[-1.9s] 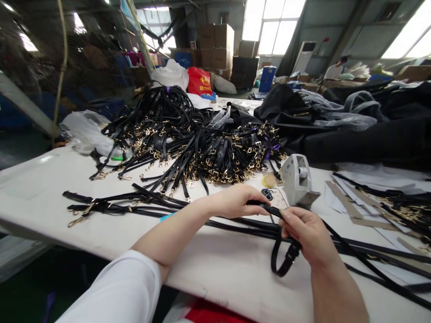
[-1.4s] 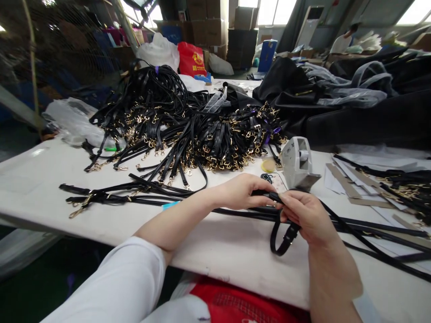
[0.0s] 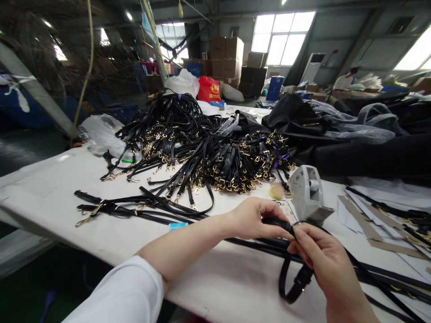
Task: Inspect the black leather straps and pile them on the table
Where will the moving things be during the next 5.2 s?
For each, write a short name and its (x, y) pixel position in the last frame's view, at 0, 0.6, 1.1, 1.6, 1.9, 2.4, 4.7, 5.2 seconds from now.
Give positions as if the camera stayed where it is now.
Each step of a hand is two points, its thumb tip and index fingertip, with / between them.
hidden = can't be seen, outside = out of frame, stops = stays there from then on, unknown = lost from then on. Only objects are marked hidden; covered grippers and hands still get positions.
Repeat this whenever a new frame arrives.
black leather strap with gold clasps: (288, 228) (289, 230) (286, 229) (287, 234) (286, 231) (284, 223) (199, 220) (208, 222)
left hand: (293, 242)/(289, 227) (294, 242)/(286, 226) (291, 243)/(288, 229) (292, 246)/(288, 235) (285, 241)/(284, 230) (259, 215)/(259, 210) (111, 175)/(104, 171) (226, 163)/(222, 164)
right hand: (294, 228)/(290, 243) (294, 227)/(287, 244) (293, 226)/(289, 247) (293, 232)/(288, 249) (293, 228)/(288, 246) (316, 228)/(299, 241) unknown

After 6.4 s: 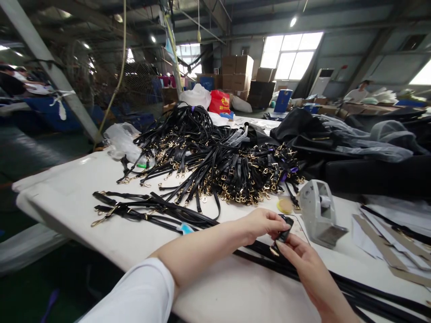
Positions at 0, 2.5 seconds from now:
black leather strap with gold clasps: (284, 233) (255, 203)
left hand: (296, 227)/(284, 230) (267, 187)/(261, 194)

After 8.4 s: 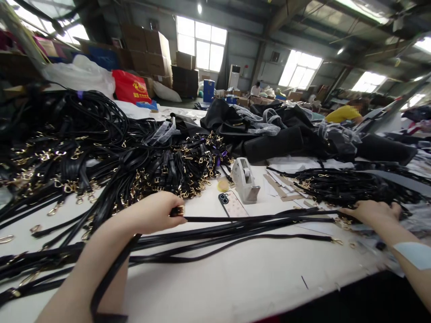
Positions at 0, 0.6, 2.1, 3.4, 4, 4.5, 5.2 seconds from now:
black leather strap with gold clasps: (226, 219) (232, 211) (219, 212) (223, 217) (230, 212) (235, 210) (234, 209)
left hand: (182, 219)/(175, 222) (197, 216)/(191, 220) (212, 223)/(205, 221) (233, 228)/(224, 235) (229, 220)/(228, 229) (224, 216)/(220, 222) (221, 213)/(216, 220)

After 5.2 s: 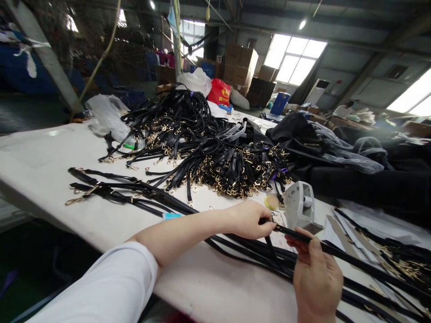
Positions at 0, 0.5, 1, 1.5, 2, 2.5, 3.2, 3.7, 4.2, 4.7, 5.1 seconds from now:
black leather strap with gold clasps: (290, 232) (285, 232) (287, 235) (290, 230) (289, 233) (289, 235) (283, 238) (292, 243) (288, 237) stops
left hand: (273, 228)/(264, 232) (274, 229)/(263, 231) (276, 237)/(266, 239) (274, 236)/(266, 236) (275, 230)/(270, 237) (275, 236)/(266, 238) (274, 239)/(262, 236) (282, 247)/(278, 236) (288, 245)/(283, 235) (285, 238)/(281, 235) (290, 244)/(281, 237)
right hand: (312, 238)/(299, 232) (290, 235)/(291, 230) (292, 233)/(292, 230) (299, 232)/(300, 230) (297, 233)/(297, 235) (297, 235)/(296, 237) (283, 237)/(281, 239) (327, 249)/(323, 234) (300, 239)/(295, 253) (303, 238)/(291, 250) (305, 243)/(296, 250)

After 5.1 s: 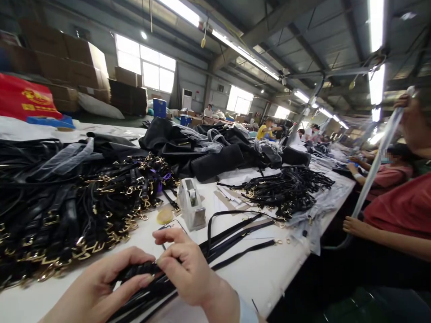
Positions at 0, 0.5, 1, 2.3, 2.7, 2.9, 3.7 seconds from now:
black leather strap with gold clasps: (150, 268) (151, 266) (153, 263) (150, 283) (148, 267) (142, 263) (154, 265)
left hand: (154, 272)/(154, 266) (156, 273)/(156, 261) (157, 270)/(158, 263) (153, 284)/(127, 299) (116, 266)/(118, 284) (97, 264)/(98, 285) (122, 299)/(127, 280)
right hand: (159, 262)/(157, 277) (158, 259)/(159, 266) (162, 256)/(162, 262) (151, 281)/(134, 286) (162, 270)/(164, 261) (167, 263)/(169, 255) (178, 249)/(175, 261)

